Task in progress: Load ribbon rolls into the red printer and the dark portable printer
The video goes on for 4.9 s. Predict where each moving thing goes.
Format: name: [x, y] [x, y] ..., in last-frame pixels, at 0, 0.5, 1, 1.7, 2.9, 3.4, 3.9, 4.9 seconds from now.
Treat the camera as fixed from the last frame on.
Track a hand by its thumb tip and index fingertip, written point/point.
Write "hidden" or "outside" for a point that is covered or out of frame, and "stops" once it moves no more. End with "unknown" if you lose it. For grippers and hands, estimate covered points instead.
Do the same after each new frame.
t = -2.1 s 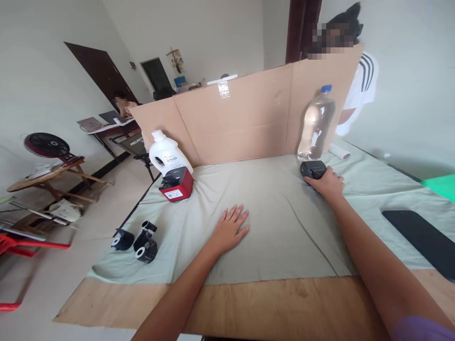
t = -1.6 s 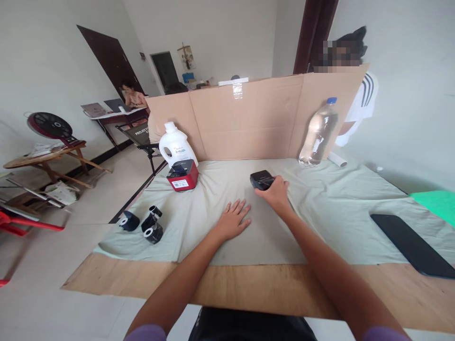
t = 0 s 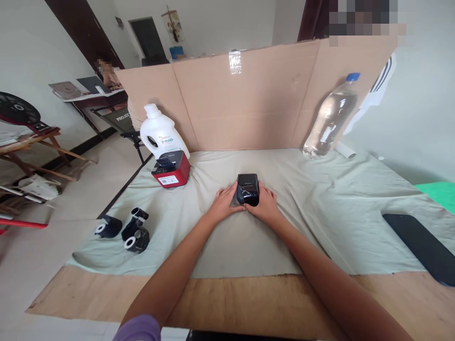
left hand: [245, 208]/[239, 182] [247, 218]/[240, 182] [248, 218]/[240, 182] [247, 215]/[239, 183] [244, 204]/[238, 183] [242, 202]/[236, 180] [242, 202]/[236, 179] [246, 177]/[245, 170]

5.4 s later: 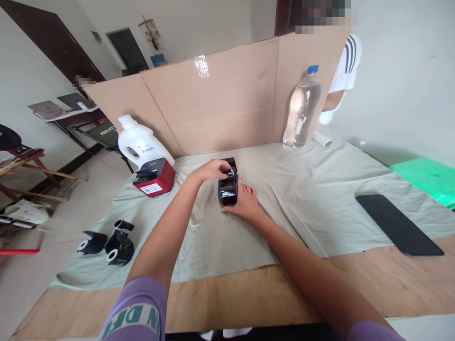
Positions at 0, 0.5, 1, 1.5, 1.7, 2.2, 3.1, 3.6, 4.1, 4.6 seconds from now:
black ribbon roll with white core: [120, 233] [120, 233] [120, 233] [120, 233] [120, 233] [120, 233] [109, 225] [218, 175] [211, 179] [212, 181]
black ribbon roll with white core: [229, 176] [182, 202] [162, 202] [145, 210] [143, 210] [144, 210] [143, 217] stops
left hand: [227, 177]/[231, 172] [178, 198]/[179, 202] [165, 203]/[159, 200] [148, 209]/[142, 207] [146, 211]/[140, 206] [150, 210]/[129, 202] [114, 217]/[105, 214] [211, 172]/[207, 170] [207, 171]/[210, 166] [212, 171]/[214, 168]
right hand: [223, 209]/[239, 175] [223, 205]/[241, 174] [224, 204]/[240, 175] [224, 203]/[240, 175] [224, 203]/[240, 175] [224, 203]/[239, 175] [224, 203]/[239, 176] [225, 198]/[239, 174] [230, 191]/[241, 174] [231, 191]/[241, 174]

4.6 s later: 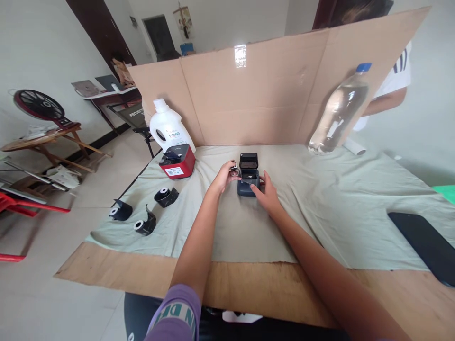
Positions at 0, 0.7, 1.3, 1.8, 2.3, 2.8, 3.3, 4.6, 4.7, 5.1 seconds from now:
black ribbon roll with white core: [234, 172] [243, 168] [249, 177] [250, 178] [248, 175] [248, 175] hidden hidden hidden hidden
left hand: [236, 163]/[237, 161] [237, 165]/[238, 162] [244, 170]/[245, 166] [246, 180]/[247, 175] [247, 188]/[250, 179] [241, 185]/[247, 179] stops
right hand: [251, 186]/[262, 171] [252, 185]/[261, 171] [253, 183]/[260, 172] [253, 183]/[259, 172] [260, 160]/[260, 158] [255, 159]/[253, 159] [252, 162]/[252, 163] [248, 176]/[250, 168] stops

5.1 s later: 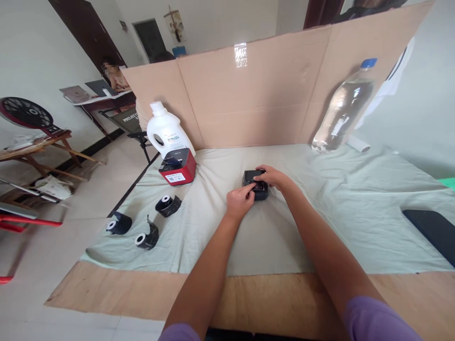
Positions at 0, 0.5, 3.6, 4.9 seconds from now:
dark portable printer: [255, 185] [256, 186] [337, 165] [337, 165]
red printer with black lid: [178, 167] [178, 167] [176, 164] [261, 179]
left hand: [249, 191]/[254, 184] [246, 187]/[250, 183] [171, 169]/[166, 171] [248, 193]/[244, 180]
right hand: [255, 179]/[255, 170] [254, 179]/[255, 170] [171, 178]/[184, 155] [262, 192]/[274, 167]

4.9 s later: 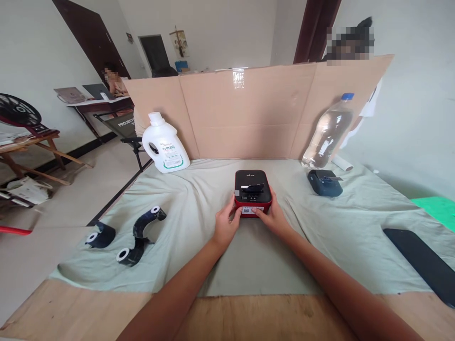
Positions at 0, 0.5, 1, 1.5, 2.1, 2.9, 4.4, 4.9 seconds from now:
left hand: [240, 208]/[236, 193] [239, 208]/[235, 193] [239, 208]/[236, 193] [238, 208]/[238, 195] [233, 209]/[238, 195] [227, 203]/[238, 196] stops
right hand: [253, 207]/[266, 182] [252, 209]/[268, 183] [252, 209]/[268, 183] [252, 209]/[265, 185] [252, 211]/[264, 188] [251, 210]/[264, 187] [251, 211]/[270, 183] [271, 190]/[266, 180]

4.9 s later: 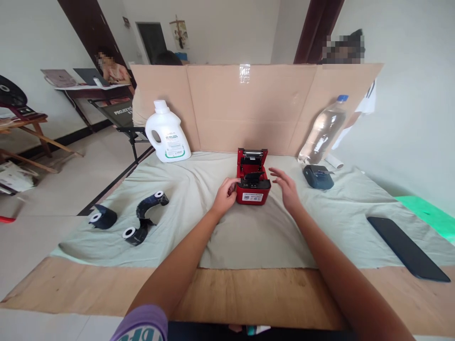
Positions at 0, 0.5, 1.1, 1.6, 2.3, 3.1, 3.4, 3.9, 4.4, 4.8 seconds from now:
black ribbon roll with white core: [158, 199] [158, 199] [158, 199] [158, 199] [158, 199] [158, 195] [147, 190] [163, 173] [230, 163] [256, 153]
black ribbon roll with long tail: [251, 179] [239, 167] [222, 150] [161, 171] [155, 182] stops

